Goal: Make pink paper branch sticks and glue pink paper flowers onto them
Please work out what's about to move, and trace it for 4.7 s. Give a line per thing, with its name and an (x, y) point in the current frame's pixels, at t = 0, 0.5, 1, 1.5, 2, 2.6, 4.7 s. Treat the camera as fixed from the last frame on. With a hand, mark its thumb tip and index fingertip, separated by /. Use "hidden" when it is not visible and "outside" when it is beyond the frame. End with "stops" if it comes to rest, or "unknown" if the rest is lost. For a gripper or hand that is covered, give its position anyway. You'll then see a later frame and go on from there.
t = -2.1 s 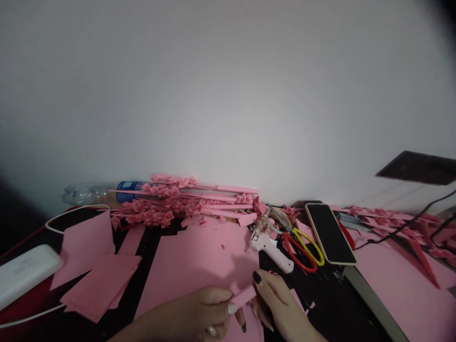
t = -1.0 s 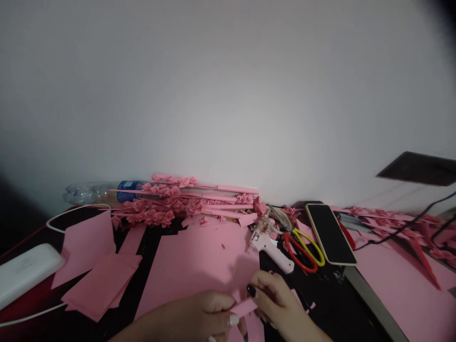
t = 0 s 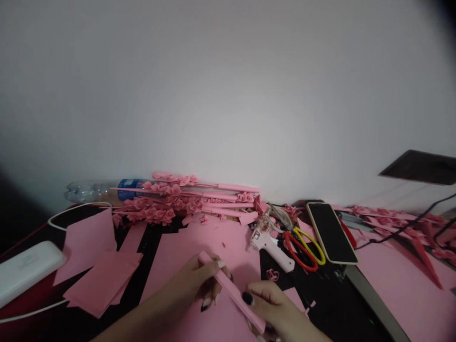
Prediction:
folded pink paper strip: (232, 291) (233, 291) (231, 289) (227, 284) (224, 273) (210, 254) (217, 265)
left hand: (227, 259)/(226, 279) (231, 261)/(227, 277) (236, 277)/(224, 294) (235, 273)/(224, 286) (235, 272)/(235, 288) (219, 246)/(215, 260) (230, 260)/(221, 265)
right hand: (243, 292)/(246, 303) (241, 298)/(256, 318) (240, 301)/(253, 321) (238, 304)/(251, 323) (240, 302)/(249, 329) (248, 285)/(263, 317) (250, 282)/(252, 299)

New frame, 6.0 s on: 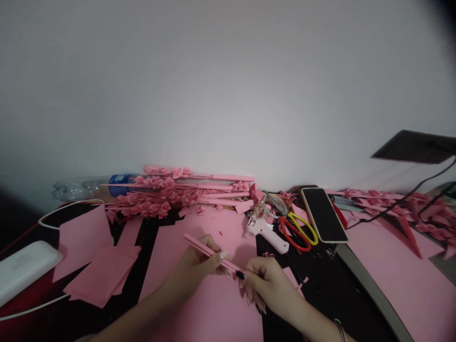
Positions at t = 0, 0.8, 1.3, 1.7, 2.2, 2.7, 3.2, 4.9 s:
folded pink paper strip: (214, 255) (198, 237) (200, 238) (201, 238) (201, 240) (207, 247) (227, 276) (224, 280)
left hand: (233, 252)/(219, 260) (211, 232)/(206, 239) (211, 233)/(208, 238) (211, 233)/(209, 239) (213, 234)/(209, 239) (215, 233)/(221, 241) (227, 288)/(222, 296) unknown
right hand: (235, 269)/(246, 289) (244, 257)/(248, 276) (243, 259)/(250, 270) (240, 265)/(247, 262) (253, 251)/(249, 249) (253, 254)/(250, 247) (253, 262)/(248, 253) (244, 279)/(245, 293)

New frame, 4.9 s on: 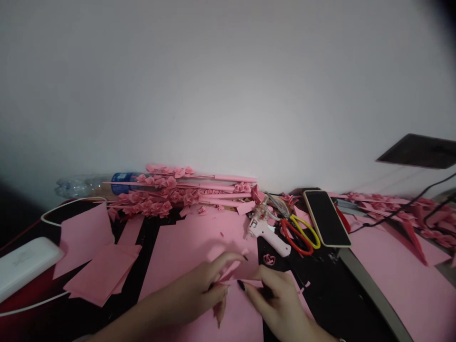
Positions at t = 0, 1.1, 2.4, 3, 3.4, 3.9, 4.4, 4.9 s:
folded pink paper strip: (224, 282) (224, 277) (217, 256) stops
white hot glue gun: hidden hidden (276, 235) (270, 249) (270, 247) (272, 245) (267, 243) (267, 243)
right hand: (245, 281)/(246, 296) (263, 263)/(271, 283) (263, 244)/(266, 252) (257, 257)/(263, 274) (258, 256)/(264, 273) (256, 254)/(257, 263) (296, 246)/(251, 257) (299, 234)/(254, 253)

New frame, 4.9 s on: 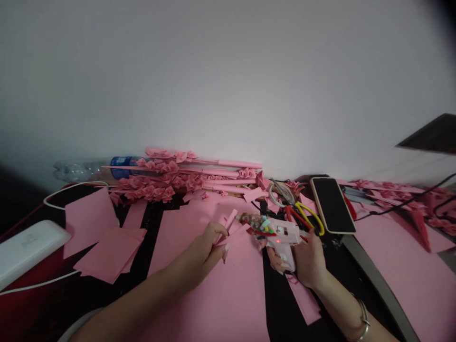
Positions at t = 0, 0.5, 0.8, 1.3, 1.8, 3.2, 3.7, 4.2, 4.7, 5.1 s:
right hand: (310, 223)/(260, 239) (305, 220)/(258, 237) (308, 222)/(260, 237) (309, 221)/(260, 238) (306, 220)/(261, 235) (305, 219)/(263, 241) (303, 220)/(262, 243) (306, 219)/(260, 239) (306, 217)/(262, 246) (301, 217)/(261, 244)

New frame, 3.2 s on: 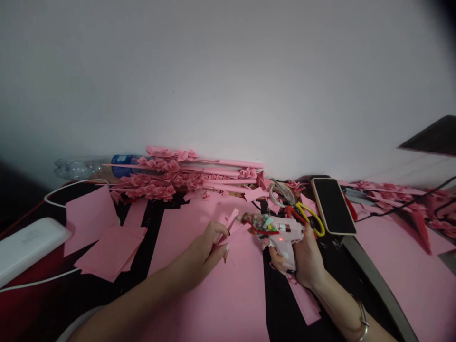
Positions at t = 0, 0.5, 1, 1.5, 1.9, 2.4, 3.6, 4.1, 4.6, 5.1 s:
left hand: (223, 246)/(223, 245) (223, 247)/(223, 246) (222, 246)/(223, 244) (223, 247)/(223, 247) (223, 246)/(223, 246) (223, 247)/(224, 246) (228, 236)/(221, 236) (229, 234)/(223, 234) stops
right hand: (306, 219)/(264, 241) (304, 220)/(262, 243) (307, 219)/(260, 239) (307, 217)/(262, 245) (302, 217)/(261, 244) (302, 217)/(263, 246) (274, 238)/(269, 245) (273, 233)/(268, 239) (272, 237)/(265, 243) (270, 239)/(266, 248)

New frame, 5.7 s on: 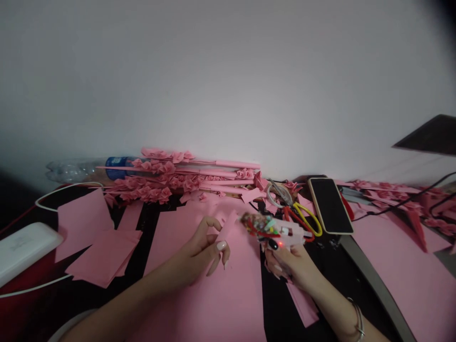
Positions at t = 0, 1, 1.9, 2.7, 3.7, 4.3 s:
white hot glue gun: (280, 231) (273, 238) (277, 231) (288, 225) (274, 237) (273, 242)
left hand: (224, 237)/(220, 237) (222, 247)/(223, 257) (222, 247)/(223, 256) (219, 249)/(221, 256) (223, 237)/(215, 240) (222, 237)/(215, 239)
right hand: (271, 241)/(262, 248) (265, 247)/(262, 256) (269, 239)/(264, 247) (279, 240)/(272, 253) (265, 245)/(270, 264) (262, 251)/(268, 263)

